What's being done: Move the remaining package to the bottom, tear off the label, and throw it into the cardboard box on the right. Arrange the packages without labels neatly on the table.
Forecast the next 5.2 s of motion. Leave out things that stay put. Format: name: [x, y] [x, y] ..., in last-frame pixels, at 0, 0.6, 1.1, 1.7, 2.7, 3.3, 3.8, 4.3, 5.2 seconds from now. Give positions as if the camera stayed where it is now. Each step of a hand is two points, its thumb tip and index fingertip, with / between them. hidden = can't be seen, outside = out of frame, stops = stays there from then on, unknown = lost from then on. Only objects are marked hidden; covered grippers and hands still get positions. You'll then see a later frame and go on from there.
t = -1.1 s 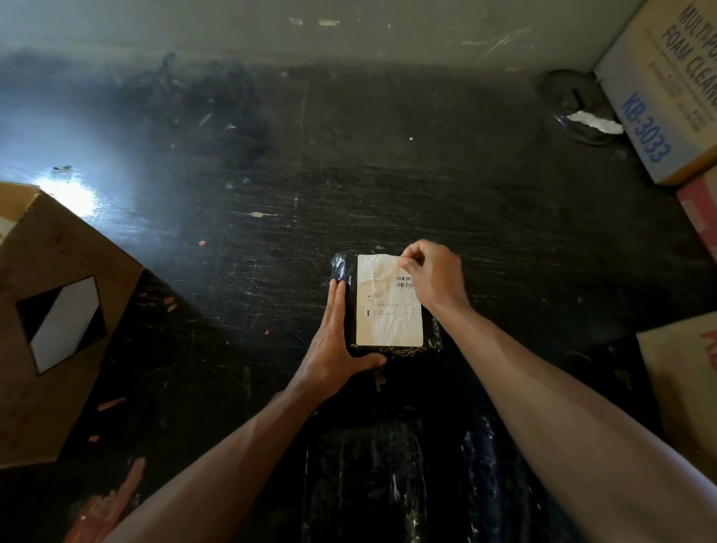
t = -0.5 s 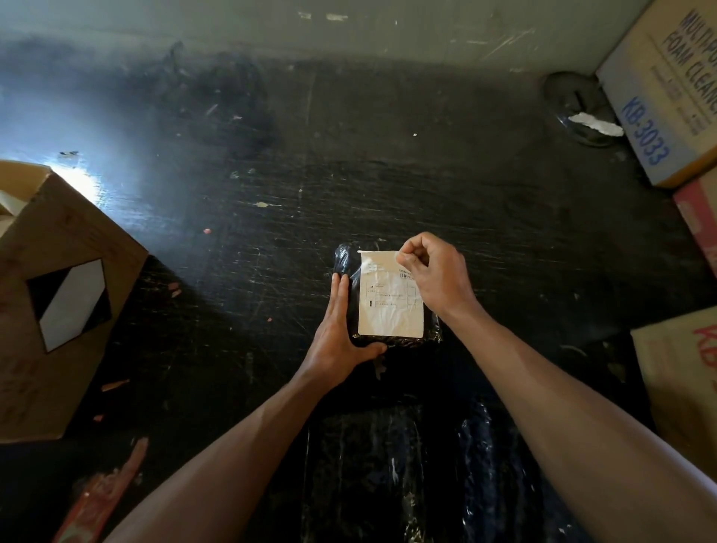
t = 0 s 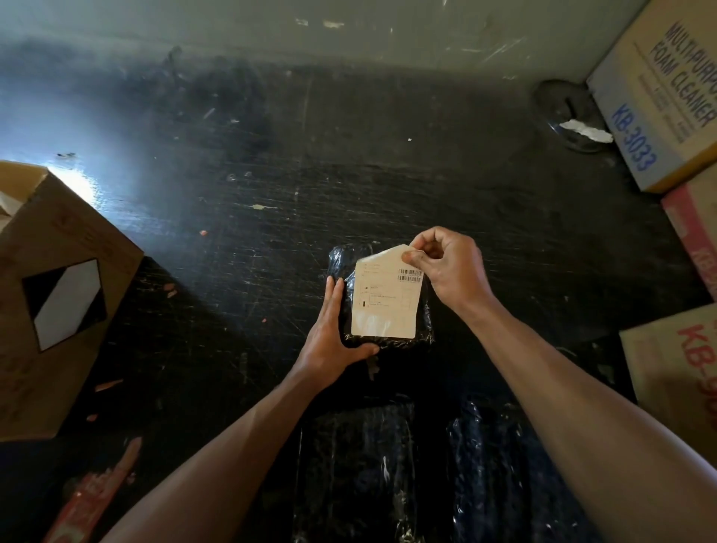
white paper shipping label: [387, 294] [404, 250] [463, 259] outside outside outside stops
left hand: [377, 351]/[338, 276] [375, 354]/[342, 280] [374, 341]/[333, 273] [586, 367]/[539, 286] outside outside [659, 359]/[575, 276] [366, 307]/[328, 280] [364, 307]/[326, 265]
right hand: [407, 254]/[411, 252] [436, 211]/[442, 206] [505, 212]/[518, 200] outside outside outside outside [420, 311]/[451, 281] [389, 310]/[437, 281]

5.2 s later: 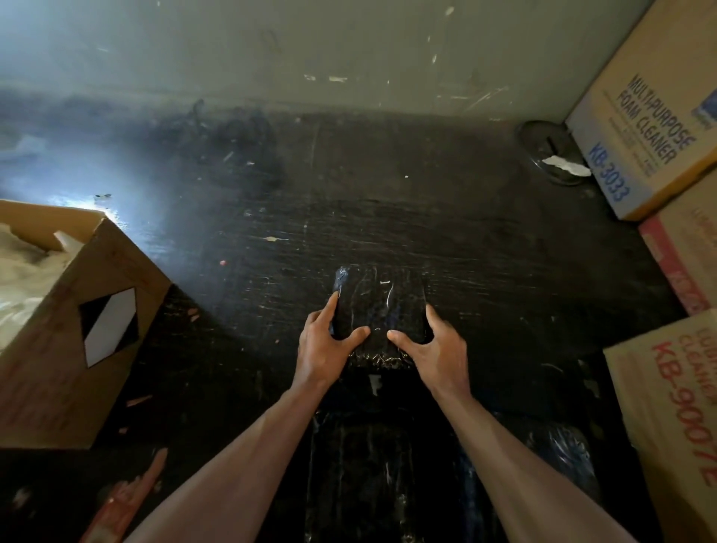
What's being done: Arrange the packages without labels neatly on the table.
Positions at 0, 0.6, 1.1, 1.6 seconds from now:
black plastic-wrapped package: [380, 315] [366, 467] [370, 506] [369, 494]
left hand: [367, 328]/[333, 290] [344, 494]/[295, 427] [348, 538]/[297, 466] [348, 518]/[299, 454]
right hand: [388, 330]/[431, 304] [380, 514]/[438, 439] outside/[443, 489] [388, 533]/[447, 480]

